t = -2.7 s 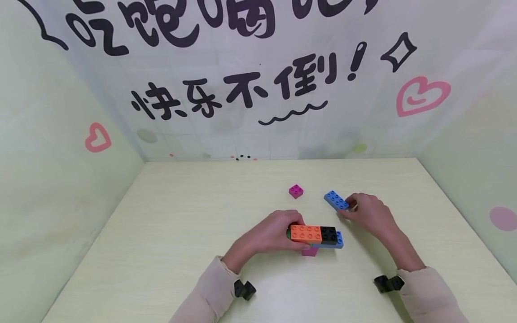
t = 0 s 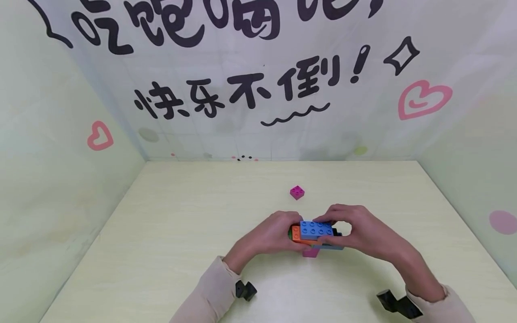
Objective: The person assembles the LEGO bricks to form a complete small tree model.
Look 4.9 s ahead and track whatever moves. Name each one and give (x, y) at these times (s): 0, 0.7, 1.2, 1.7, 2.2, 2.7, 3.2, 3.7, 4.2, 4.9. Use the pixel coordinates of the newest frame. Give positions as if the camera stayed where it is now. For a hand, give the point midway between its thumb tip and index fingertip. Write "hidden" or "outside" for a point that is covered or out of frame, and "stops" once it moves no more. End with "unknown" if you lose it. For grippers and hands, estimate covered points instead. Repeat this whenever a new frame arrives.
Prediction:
left hand: (308, 243) (308, 243) (314, 235) (314, 235) (314, 235) (306, 218) (294, 190) (299, 194) stops

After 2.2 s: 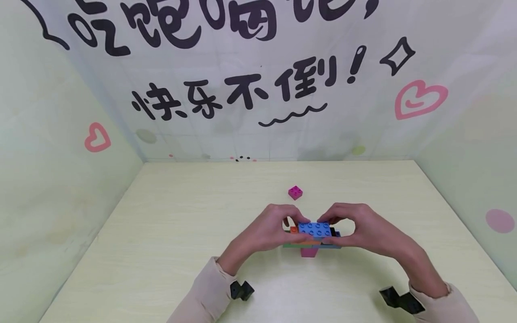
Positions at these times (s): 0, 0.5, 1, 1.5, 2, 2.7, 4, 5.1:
small square magenta LEGO brick: (296, 192) (296, 192) (296, 192) (298, 192) (298, 192) (302, 194) (319, 226) (319, 227)
left hand: (311, 235) (304, 219) (292, 191) (297, 194) (296, 195) (299, 196) (313, 230) (313, 233)

